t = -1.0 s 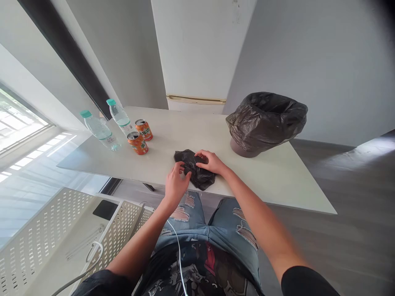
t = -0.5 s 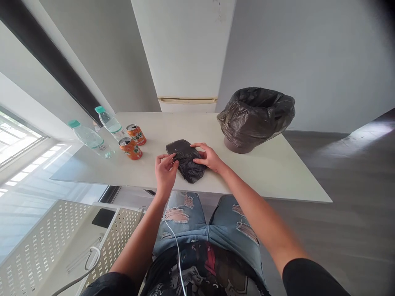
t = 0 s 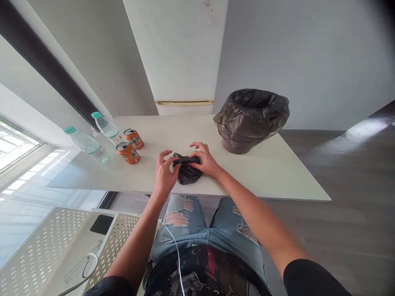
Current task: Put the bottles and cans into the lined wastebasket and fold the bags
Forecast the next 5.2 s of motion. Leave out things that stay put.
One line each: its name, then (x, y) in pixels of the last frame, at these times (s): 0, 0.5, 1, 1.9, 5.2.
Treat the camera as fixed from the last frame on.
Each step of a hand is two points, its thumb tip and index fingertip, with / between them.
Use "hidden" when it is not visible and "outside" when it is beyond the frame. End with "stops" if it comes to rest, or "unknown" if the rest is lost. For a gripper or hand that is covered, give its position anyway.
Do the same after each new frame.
small black plastic bag: (187, 169) (190, 160) (220, 163) (275, 167) hidden
black smartphone: (102, 224) (102, 224) (102, 224) (102, 224) (90, 201)
left hand: (178, 162)/(180, 160) (178, 154)/(178, 152) (173, 155)/(173, 154) (178, 157)/(177, 161) (43, 189)/(93, 182)
right hand: (189, 163)/(190, 161) (190, 160)/(190, 151) unknown

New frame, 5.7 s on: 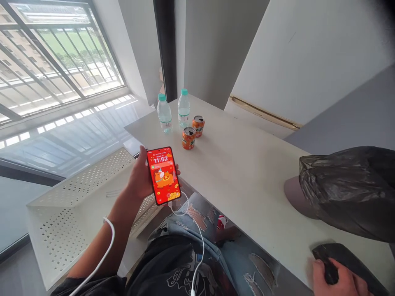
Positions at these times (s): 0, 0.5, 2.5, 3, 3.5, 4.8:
small black plastic bag: hidden (346, 263) (350, 261) (354, 261) (356, 260) (352, 260)
black smartphone: (164, 175) (170, 175) hidden hidden hidden (140, 172)
left hand: (143, 144)/(172, 158) (166, 160)/(176, 161) unknown

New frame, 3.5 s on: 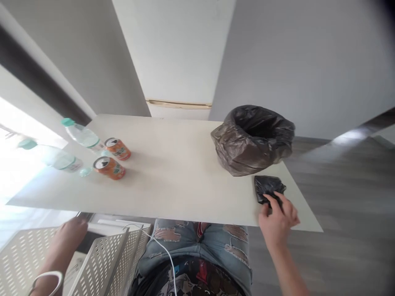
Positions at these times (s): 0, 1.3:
clear plastic bottle with teal cap: (59, 159) (70, 160)
left hand: (90, 217)/(89, 220) (94, 170)/(74, 169)

